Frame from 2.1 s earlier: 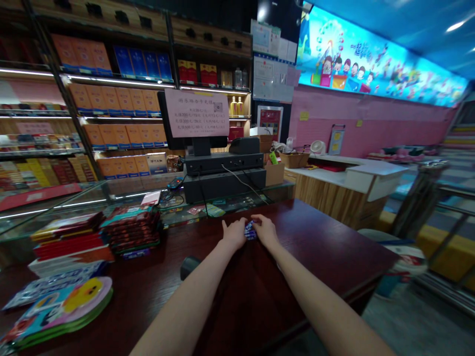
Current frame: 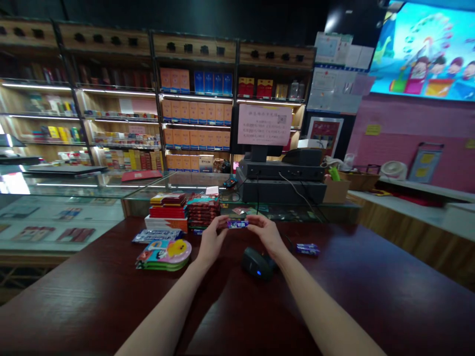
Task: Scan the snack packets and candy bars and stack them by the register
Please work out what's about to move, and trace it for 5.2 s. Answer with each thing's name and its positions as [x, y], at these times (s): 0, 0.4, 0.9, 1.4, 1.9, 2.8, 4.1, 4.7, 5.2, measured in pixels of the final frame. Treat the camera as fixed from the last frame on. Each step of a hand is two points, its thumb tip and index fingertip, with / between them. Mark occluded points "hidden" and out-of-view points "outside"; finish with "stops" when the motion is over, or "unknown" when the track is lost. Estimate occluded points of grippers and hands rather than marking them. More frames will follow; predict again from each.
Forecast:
purple candy bar: [237, 224] [240, 226] [241, 227] [236, 227] [231, 226] [226, 223] [227, 224] stops
black barcode scanner: [259, 264] [259, 264] [259, 264] [259, 264] [261, 264] [256, 247] [258, 263] stops
left hand: [227, 230]/[229, 218] [229, 232]/[229, 220] [232, 230]/[228, 221] [228, 229]/[224, 220] [224, 230]/[219, 223] [218, 227]/[211, 215] [218, 228]/[214, 216] [223, 230]/[219, 219] [220, 229]/[218, 220]
right hand: [247, 227]/[247, 218] [249, 227]/[247, 219] [252, 228]/[248, 222] [258, 229]/[251, 218] [277, 272]/[260, 249] [268, 258]/[260, 244] [268, 280]/[258, 254] [246, 232]/[242, 222] [240, 229]/[237, 220]

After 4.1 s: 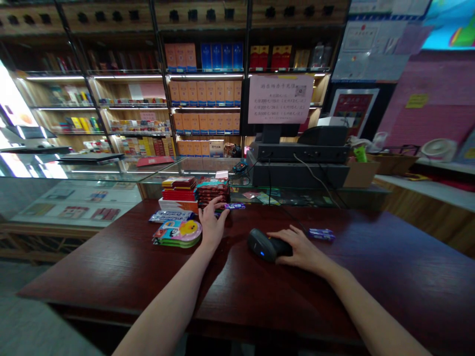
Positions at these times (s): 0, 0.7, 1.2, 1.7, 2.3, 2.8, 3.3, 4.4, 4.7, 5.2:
purple candy bar: [235, 207] [240, 209] [238, 208] [219, 204] [210, 213] stops
left hand: [227, 211]/[223, 199] [232, 213]/[228, 202] [229, 211]/[227, 203] [207, 207]/[208, 197] [197, 211]/[201, 202] [198, 216]/[202, 208] [202, 216]/[203, 209] [200, 210]/[203, 203] [218, 206]/[221, 201] [259, 213]/[267, 209]
right hand: [277, 261]/[267, 237] [255, 215]/[252, 206] [249, 211]/[247, 203] [229, 207]/[227, 199] [220, 212]/[219, 208] [220, 217]/[219, 214] [222, 214]/[219, 209] [227, 206]/[224, 203] [239, 204]/[235, 200] [291, 213]/[286, 209]

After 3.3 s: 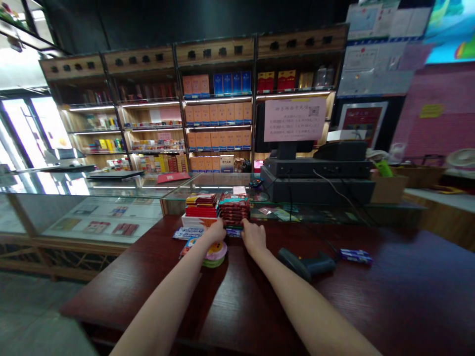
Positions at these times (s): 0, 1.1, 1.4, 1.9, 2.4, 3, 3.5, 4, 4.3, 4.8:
purple candy bar: [355, 253] [355, 253] [355, 253] [355, 253] [355, 253] [355, 253] [357, 251] [348, 238] [320, 224] [284, 219]
left hand: [224, 233]/[225, 226] [224, 226]/[225, 220] [242, 223]/[244, 218] [285, 231]/[292, 227] [321, 241]/[329, 237] [338, 248]/[342, 243] [342, 251]/[342, 244] [335, 246]/[331, 224] [307, 232]/[305, 212] [272, 230]/[273, 209]
right hand: [245, 232]/[242, 226] [251, 224]/[247, 220] [264, 221]/[259, 217] [319, 231]/[314, 227] [360, 243]/[355, 238] [374, 249]/[369, 248] [369, 247]/[364, 248] [364, 240]/[354, 235] [337, 228]/[328, 223] [296, 224]/[292, 219]

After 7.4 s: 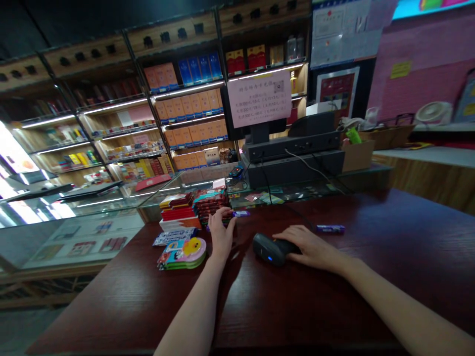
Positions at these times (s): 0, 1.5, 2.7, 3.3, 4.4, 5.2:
purple candy bar: [240, 214] [242, 215] [248, 213] [243, 209] [216, 222] [215, 227]
left hand: [233, 218]/[230, 211] [236, 220]/[233, 213] [238, 219]/[238, 217] [231, 217]/[234, 210] [198, 233]/[208, 220] [201, 232]/[204, 231]
right hand: [286, 256]/[272, 239] [285, 259]/[271, 242] [262, 224]/[255, 210] [257, 220]/[251, 209] [222, 227]/[218, 220] unknown

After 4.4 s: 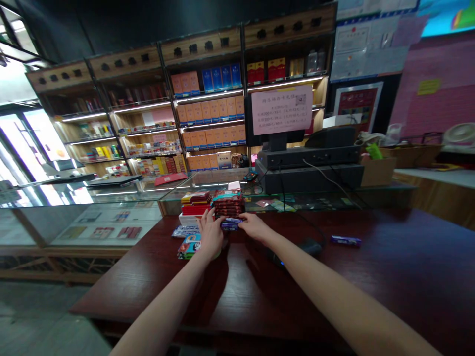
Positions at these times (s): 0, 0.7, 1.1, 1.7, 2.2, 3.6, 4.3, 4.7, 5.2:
purple candy bar: [346, 240] [346, 240] [346, 240] [346, 240] [346, 240] [349, 239] [347, 236] [319, 213] [275, 209]
left hand: [216, 228]/[225, 218] [218, 228]/[220, 228] [219, 228]/[220, 228] [219, 224]/[223, 225] [247, 223]/[249, 221] [346, 246]/[330, 233] [345, 246]/[333, 236] [311, 226]/[306, 212] [265, 221]/[265, 207]

